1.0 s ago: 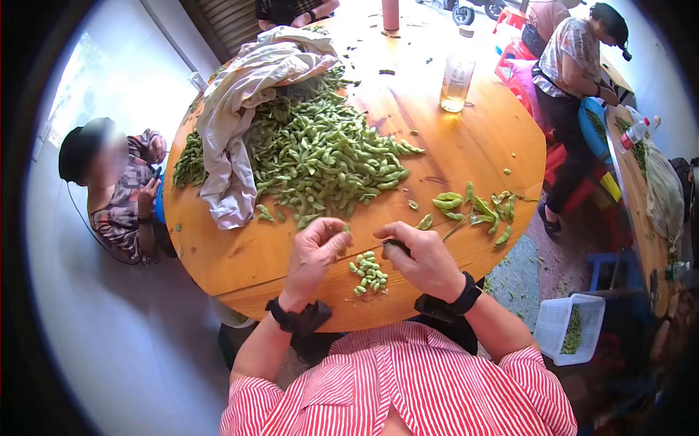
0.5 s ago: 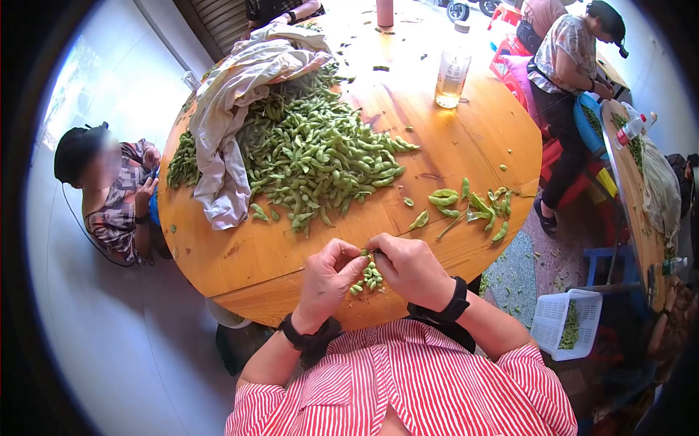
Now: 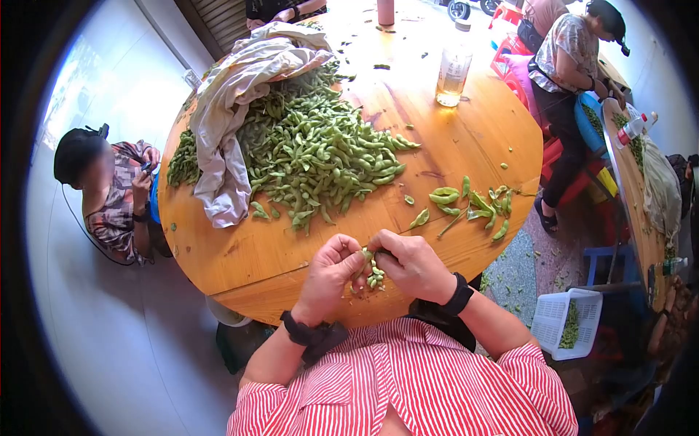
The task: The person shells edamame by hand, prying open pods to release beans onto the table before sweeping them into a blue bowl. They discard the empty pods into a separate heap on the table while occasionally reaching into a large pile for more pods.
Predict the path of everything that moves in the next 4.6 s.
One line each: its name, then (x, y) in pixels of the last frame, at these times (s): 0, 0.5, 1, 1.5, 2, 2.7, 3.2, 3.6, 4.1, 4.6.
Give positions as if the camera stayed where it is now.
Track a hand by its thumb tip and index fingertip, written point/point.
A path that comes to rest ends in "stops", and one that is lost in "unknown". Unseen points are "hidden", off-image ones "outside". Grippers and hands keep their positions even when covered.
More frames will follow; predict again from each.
green edamame pod: (367, 254) (370, 255) (363, 257) (355, 247) (362, 252) (359, 252) (360, 254) (366, 252) (444, 197) hidden
small black shelling tool: (384, 253) (389, 253) (389, 267) (388, 251) (385, 247) (381, 249) (381, 254) (395, 248) (401, 248) (409, 248)
left hand: (360, 252)/(360, 249) (366, 260)/(362, 252) (350, 249)/(361, 258) (345, 242)/(356, 246) (357, 248)/(363, 256) (352, 257)/(349, 251) (355, 260)/(362, 256) (346, 258)/(351, 253) (341, 247)/(336, 239) (326, 219)/(316, 219)
right hand: (381, 255)/(377, 248) (380, 255)/(378, 251) (372, 256)/(369, 258) (375, 252)/(378, 253) (365, 256)/(371, 246) (368, 252)/(373, 244) (364, 254)/(370, 252) (378, 253)/(387, 248) (449, 201)/(455, 184) (403, 248)/(398, 242)

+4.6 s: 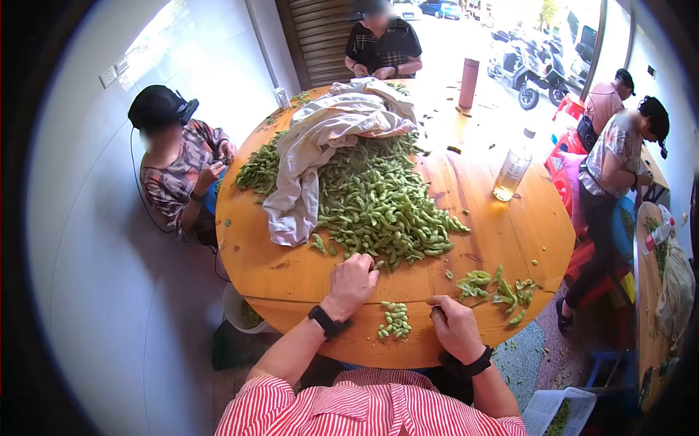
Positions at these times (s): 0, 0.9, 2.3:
green edamame pod: (377, 265) (409, 303) (401, 307)
small black shelling tool: (439, 312) (423, 311) (414, 312)
left hand: (377, 270)/(368, 267) (404, 304)/(405, 303) (395, 303)/(395, 310)
right hand: (435, 310)/(432, 305) (415, 309)/(410, 308) (409, 312)/(405, 313)

